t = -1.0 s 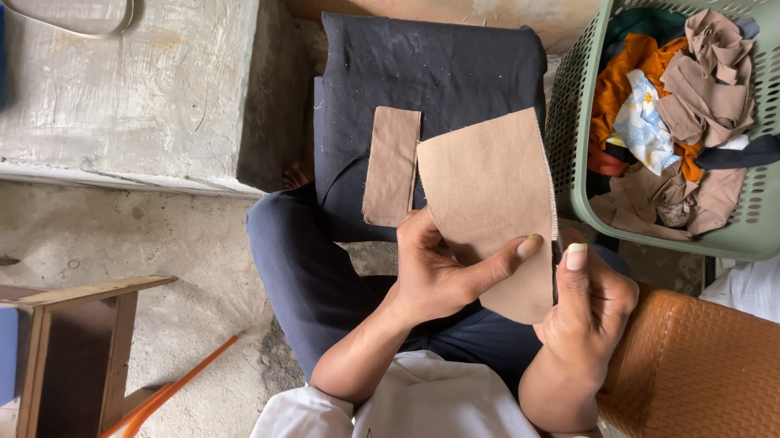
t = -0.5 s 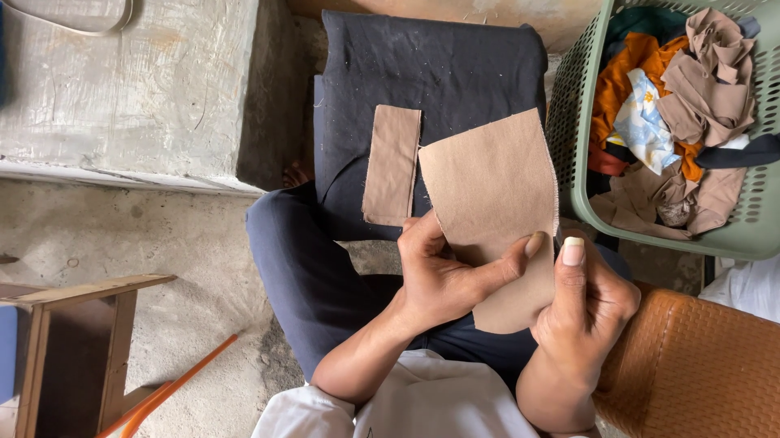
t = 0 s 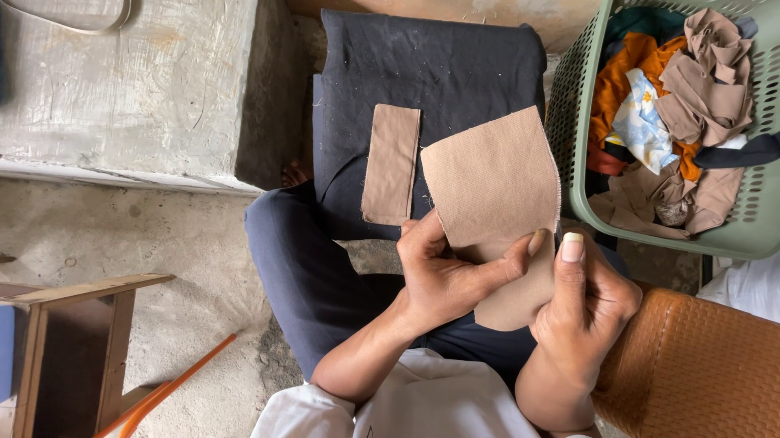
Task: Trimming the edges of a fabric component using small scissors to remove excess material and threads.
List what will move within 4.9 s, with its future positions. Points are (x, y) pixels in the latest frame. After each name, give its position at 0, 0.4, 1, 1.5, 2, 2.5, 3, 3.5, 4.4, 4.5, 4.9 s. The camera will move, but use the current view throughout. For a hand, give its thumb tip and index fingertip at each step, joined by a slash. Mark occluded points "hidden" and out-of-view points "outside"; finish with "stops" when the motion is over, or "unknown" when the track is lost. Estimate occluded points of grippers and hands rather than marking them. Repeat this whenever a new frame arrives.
small thread scissors: (559, 238) (560, 236) (557, 236) (558, 236) (559, 237) (559, 236) (562, 239) (560, 239) (561, 238) (562, 238) (571, 256)
left hand: (533, 241)/(456, 257) (534, 241)/(454, 259) (534, 245)/(456, 261) (534, 245)/(455, 261) (536, 245)/(458, 261) (537, 247)/(459, 263) (539, 248)/(463, 261) (537, 250)/(459, 263) (540, 250)/(465, 263) (540, 250)/(466, 261) (529, 239)/(478, 247)
right hand: (576, 241)/(561, 292) (577, 242)/(540, 267) (574, 242)/(537, 265) (574, 243)/(536, 261) (576, 244)/(538, 265) (576, 243)/(544, 276) (580, 246)/(545, 276) (575, 244)/(550, 287) (576, 244)/(545, 280) (575, 243)/(553, 292) (542, 252)/(550, 239)

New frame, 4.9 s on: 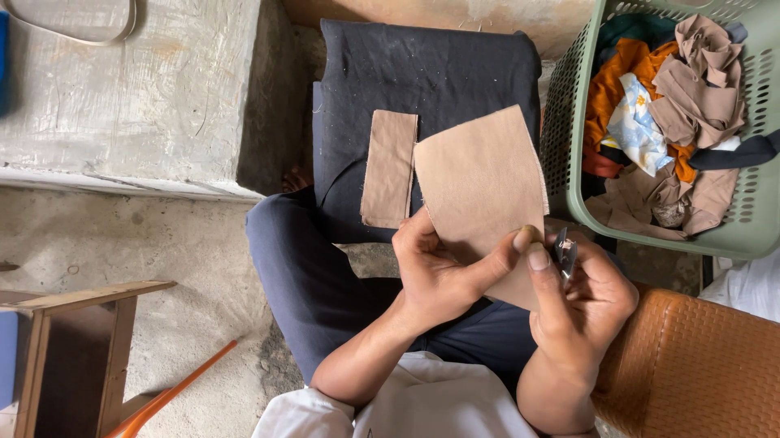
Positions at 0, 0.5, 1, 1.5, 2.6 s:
large tan fabric piece: (485, 202) (479, 198) (468, 190) (489, 206) (500, 216)
small thread scissors: (564, 253) (570, 253) (560, 253) (550, 254) (558, 235)
left hand: (521, 234)/(472, 243) (508, 225)/(468, 225) (498, 214)/(459, 212) (519, 229)/(467, 227) (532, 230)/(471, 236)
right hand: (536, 249)/(543, 237) (592, 238)/(576, 286) (569, 199)/(546, 225) (566, 247)/(538, 265) (568, 237)/(555, 292)

